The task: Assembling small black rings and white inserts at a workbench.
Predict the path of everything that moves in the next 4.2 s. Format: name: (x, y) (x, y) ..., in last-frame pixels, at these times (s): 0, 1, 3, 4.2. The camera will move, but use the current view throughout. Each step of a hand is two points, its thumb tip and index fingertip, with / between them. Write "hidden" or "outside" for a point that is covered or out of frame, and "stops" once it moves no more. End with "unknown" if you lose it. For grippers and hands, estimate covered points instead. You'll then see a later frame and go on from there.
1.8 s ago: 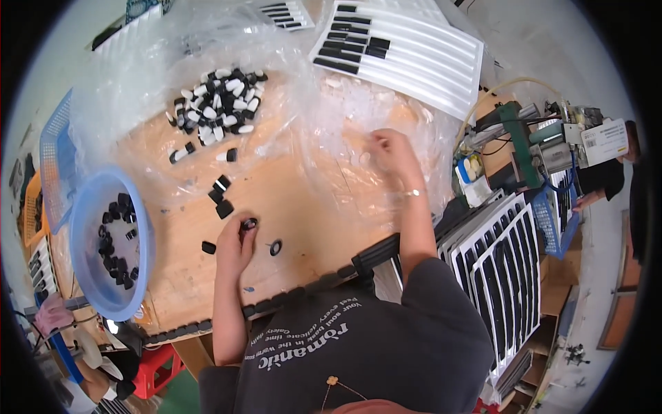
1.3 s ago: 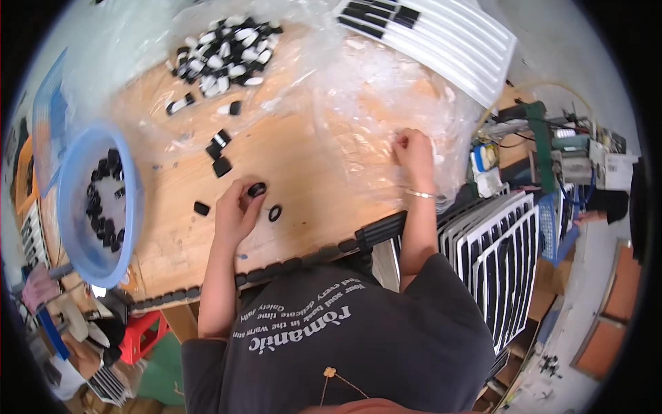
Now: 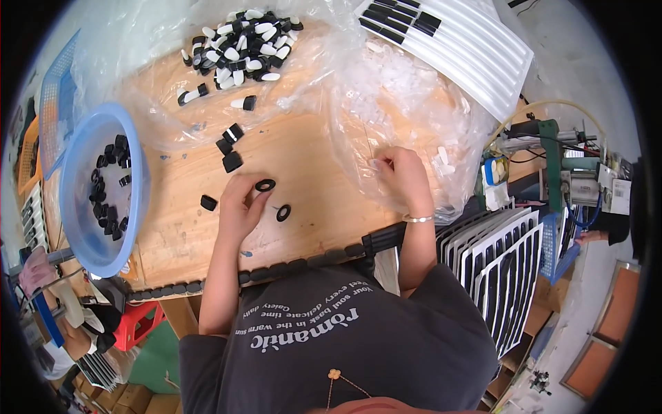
black oval sleeve ring: (265, 185) (265, 189) (279, 181) (275, 188)
white plastic insert: hidden hidden (294, 181) (282, 188)
left hand: (265, 191)/(264, 179) (265, 196)/(265, 183) (273, 190)/(271, 187) (271, 196)/(269, 191)
right hand: (382, 161)/(383, 162) (459, 107)/(461, 104) (290, 191)/(281, 178) (287, 200)/(288, 188)

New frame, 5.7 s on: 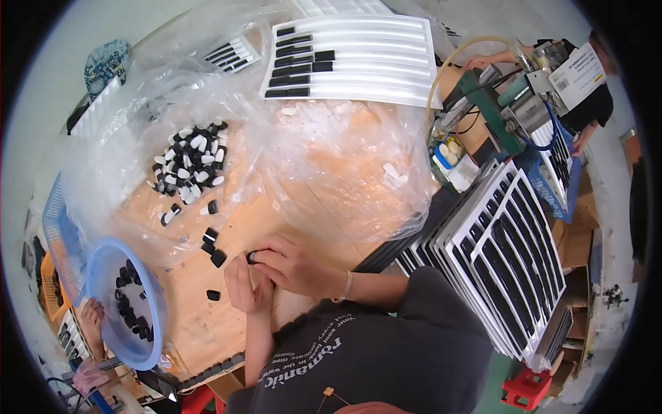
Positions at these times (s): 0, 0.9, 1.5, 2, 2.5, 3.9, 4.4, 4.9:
black oval sleeve ring: (252, 257) (261, 258) (259, 260) (256, 258) (254, 260) (278, 260) (246, 252) (258, 249)
white plastic insert: hidden hidden (259, 260) (256, 258) (255, 259) hidden (246, 252) (258, 249)
left hand: (257, 261)/(243, 254) (270, 262)/(251, 253) (261, 261)/(245, 253) (264, 261)/(242, 253) (266, 260)/(245, 254) (283, 264)/(270, 255) (252, 258)/(234, 245) (263, 258)/(246, 244)
right hand: (260, 269)/(257, 262) (270, 268)/(270, 262) (354, 165)/(358, 162) (287, 223)/(287, 217) (260, 261)/(261, 257) (278, 262)/(279, 259) (335, 171)/(338, 171) (314, 189)/(316, 188)

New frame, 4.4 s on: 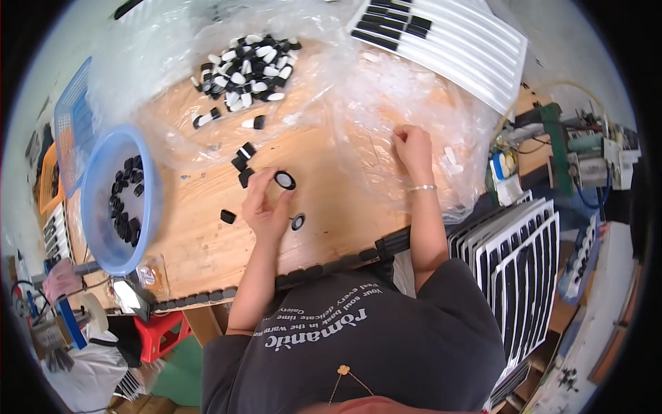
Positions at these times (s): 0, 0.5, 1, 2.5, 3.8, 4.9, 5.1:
black oval sleeve ring: (284, 180) (297, 181) (310, 186) (314, 172) hidden hidden hidden
white plastic insert: (284, 180) (297, 181) (313, 186) (301, 177) hidden hidden hidden
left hand: (287, 189)/(275, 168) (298, 192)/(288, 171) (315, 196)/(304, 176) (293, 180)/(298, 185) (301, 222)/(291, 217) (273, 205)/(267, 197) (247, 187)/(242, 181)
right hand: (396, 133)/(399, 133) (376, 141)/(378, 141) (324, 180)/(325, 177) (315, 174)/(309, 166) (366, 108)/(367, 106) (452, 147)/(457, 143) (452, 139)/(457, 133)

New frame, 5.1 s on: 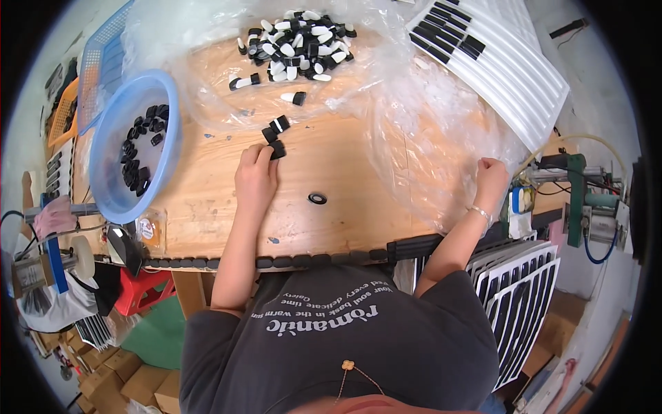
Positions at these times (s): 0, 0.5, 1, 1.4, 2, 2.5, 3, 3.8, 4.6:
black oval sleeve ring: (276, 150) (315, 168) (320, 154) (318, 160) (339, 146) (340, 143) (335, 147) stops
white plastic insert: hidden (348, 147) (333, 149) (323, 160) (354, 146) (356, 142) (351, 147) (353, 149) (344, 154)
left hand: (274, 158)/(271, 151) (306, 167)/(310, 161) (320, 158)/(320, 149) (320, 164)/(319, 149) (329, 156)/(329, 148) (330, 150)/(332, 141) (328, 150)/(327, 150) (332, 151)/(331, 150) (315, 153)/(317, 154)
right hand: (480, 163)/(485, 159) (350, 146)/(349, 141) (337, 152)/(336, 143) (333, 163)/(330, 157) (340, 156)/(338, 145) (345, 147)/(342, 138) (340, 151)/(338, 146) (343, 154)/(341, 146) (330, 163)/(334, 151)

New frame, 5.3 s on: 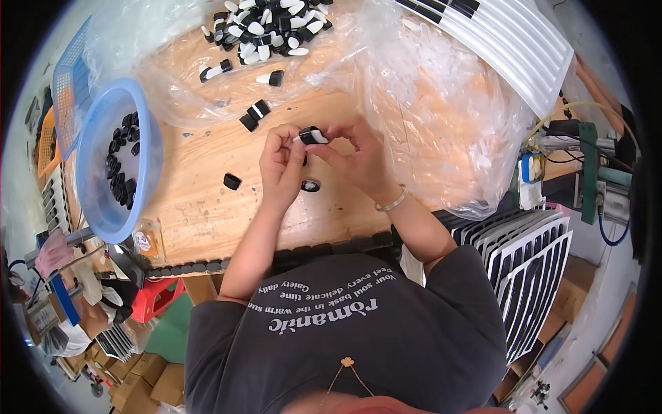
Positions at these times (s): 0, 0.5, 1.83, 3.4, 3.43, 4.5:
black oval sleeve ring: (309, 136) (300, 136) (304, 135) (305, 138) (306, 138) (290, 138)
white plastic insert: (319, 137) (305, 140) (311, 134) (309, 140) (310, 140) (290, 138)
left hand: (298, 140)/(298, 134) (293, 137)/(292, 133) (294, 137)/(294, 134) (302, 144)/(304, 134) (303, 144)/(304, 133) (297, 146)/(282, 124)
right hand: (315, 148)/(330, 128) (317, 141)/(316, 135) (318, 145)/(324, 132) (313, 151)/(314, 140) (313, 150)/(315, 140) (483, 142)/(487, 141)

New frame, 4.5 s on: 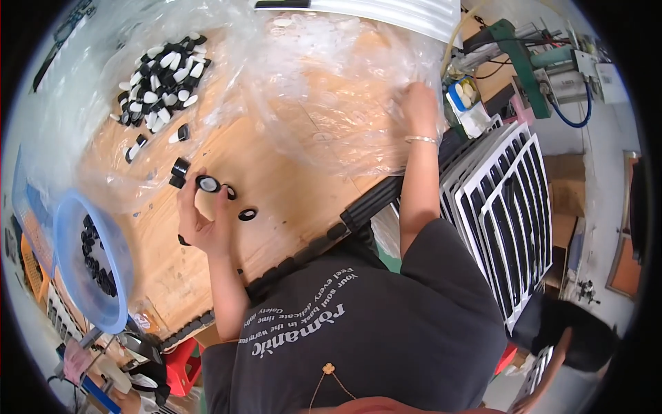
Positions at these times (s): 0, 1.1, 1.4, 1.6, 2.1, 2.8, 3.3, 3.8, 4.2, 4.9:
black oval sleeve ring: (208, 183) (224, 185) (225, 185) (222, 188) (227, 187) (216, 180) (229, 178) (240, 189) (235, 178) (240, 168)
white plastic insert: (208, 183) hidden hidden hidden hidden (215, 180) (228, 178) (229, 184) (230, 189) (231, 179)
left hand: (219, 187)/(195, 175) (235, 187)/(215, 176) (236, 187)/(216, 176) (233, 188)/(211, 178) (236, 190)/(215, 177) (225, 187)/(204, 173) (236, 185)/(216, 172) (247, 195)/(227, 181) (243, 188)/(225, 170) (224, 184)/(227, 181)
right hand: (402, 94)/(406, 92) (227, 180)/(231, 174) (228, 186)/(229, 180) (225, 190)/(224, 178) (229, 189)/(222, 179) (324, 72)/(321, 68) (257, 143)/(258, 145) (238, 185)/(242, 179) (238, 178)/(235, 170) (241, 166)/(234, 157)

